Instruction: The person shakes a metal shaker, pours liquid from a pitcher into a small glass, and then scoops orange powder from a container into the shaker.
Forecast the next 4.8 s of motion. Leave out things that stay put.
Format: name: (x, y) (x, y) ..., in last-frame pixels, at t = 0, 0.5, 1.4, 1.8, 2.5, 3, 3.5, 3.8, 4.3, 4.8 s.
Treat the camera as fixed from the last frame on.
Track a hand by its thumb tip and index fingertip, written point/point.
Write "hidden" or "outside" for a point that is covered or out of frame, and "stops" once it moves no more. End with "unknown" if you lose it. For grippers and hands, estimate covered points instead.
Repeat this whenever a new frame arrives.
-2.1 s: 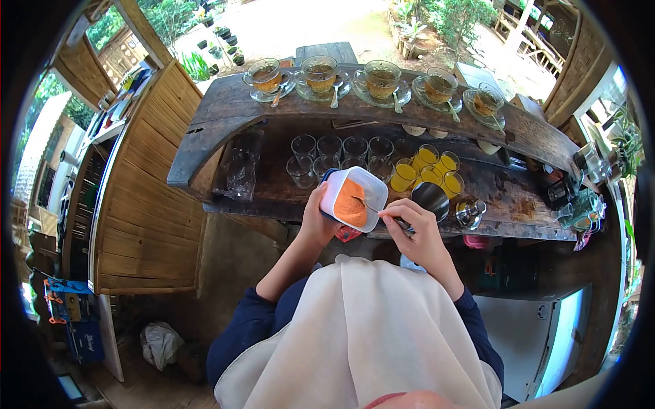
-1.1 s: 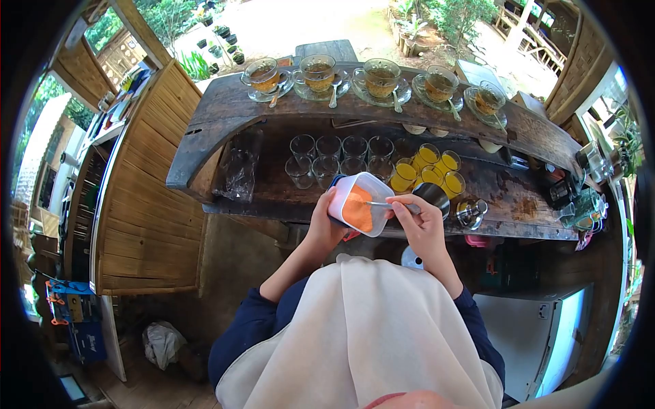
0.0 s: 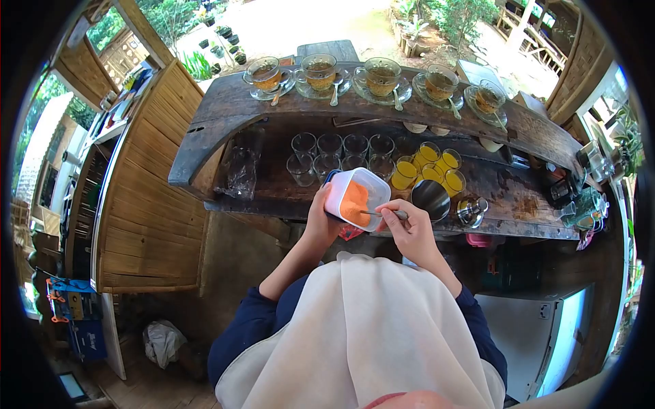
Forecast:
right hand: (384, 212)/(379, 211) (379, 217)/(373, 215) (394, 212)/(388, 207) (392, 208)/(388, 203) (391, 213)/(386, 207) (395, 213)/(392, 206) (398, 213)/(394, 206) (398, 212)/(394, 206) (397, 212)/(391, 207) (410, 207)/(401, 205)

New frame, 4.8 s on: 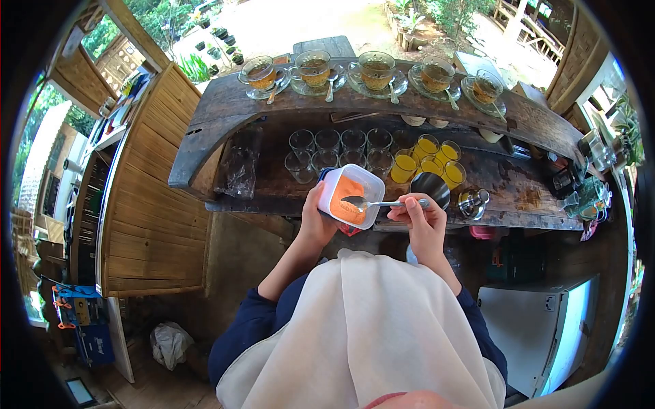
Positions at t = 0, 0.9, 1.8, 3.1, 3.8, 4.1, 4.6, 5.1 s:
white plastic container of orange powder: (351, 196) (375, 199) (381, 207) (390, 213) (388, 211) (378, 204) stops
metal spoon: (385, 203) (432, 205) (461, 201) (431, 215) (451, 202) (458, 196) stops
blue plastic lid: (324, 174) (349, 175) (357, 189) (362, 195) (362, 195) (351, 192) stops
left hand: (320, 183)/(343, 178) (345, 183)/(368, 178) (352, 198)/(374, 190) (358, 206)/(382, 194) (356, 204)/(379, 192) (345, 200)/(368, 186) stops
right hand: (409, 200)/(399, 198) (458, 206)/(447, 204) (476, 211)/(472, 206) (442, 216)/(439, 210) (469, 203)/(463, 198) (474, 201)/(470, 195) (471, 206)/(469, 201) (476, 200)/(470, 197)

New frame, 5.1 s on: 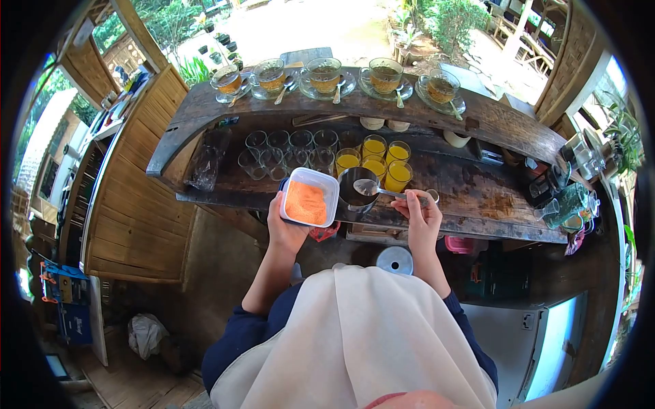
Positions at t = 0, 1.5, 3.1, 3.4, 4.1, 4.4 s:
white plastic container of orange powder: (310, 197) (299, 198) (220, 196) (217, 199) (211, 204) (213, 204)
metal spoon: (391, 193) (330, 198) (239, 193) (234, 194) (228, 195) (229, 188)
blue plastic lid: (285, 184) hidden (200, 190) (196, 192) (191, 197) (192, 199)
left hand: (277, 193)/(300, 181) (271, 194)/(297, 182) (194, 197)/(215, 183) (191, 198)/(213, 184) (187, 204)/(208, 189) (188, 204)/(208, 190)
right hand: (410, 195)/(406, 192) (352, 211)/(344, 204) (248, 201)/(241, 194) (239, 201)/(233, 194) (230, 203)/(227, 203) (229, 194)/(226, 198)

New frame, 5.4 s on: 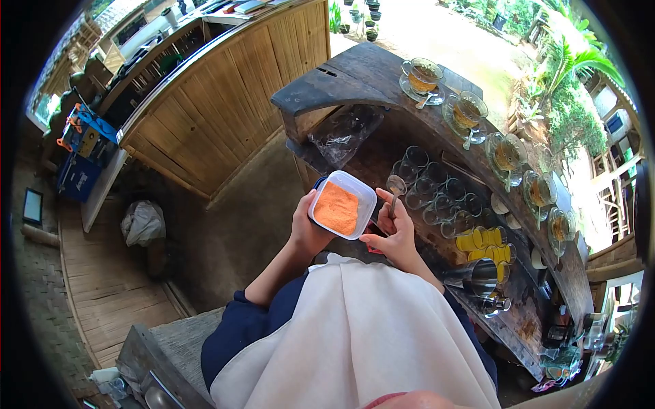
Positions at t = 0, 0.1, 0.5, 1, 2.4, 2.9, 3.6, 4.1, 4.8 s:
white plastic container of orange powder: (343, 204) (341, 205) (340, 210) (337, 212) (327, 229) stops
metal spoon: (393, 201) (391, 201) (383, 205) (375, 203) (368, 218) (366, 221) (356, 219) (357, 220) (349, 216)
blue plastic lid: (320, 183) (318, 185) (316, 191) (310, 200) (288, 224) (283, 222) (303, 231) (318, 233) (321, 231)
left hand: (312, 189)/(341, 184) (310, 191)/(339, 185) (309, 196)/(338, 188) (305, 201)/(336, 192) (270, 220)/(300, 206) (262, 221)/(280, 207) (316, 242)/(296, 217) (335, 250)/(314, 222) (334, 249)/(315, 222)
right hand: (358, 240)/(378, 189) (356, 246)/(376, 188) (351, 258)/(370, 189) (341, 254)/(355, 200) (330, 270)/(346, 209) (331, 269)/(347, 214) (325, 263)/(341, 223) (327, 260)/(345, 224) (322, 258)/(341, 211)

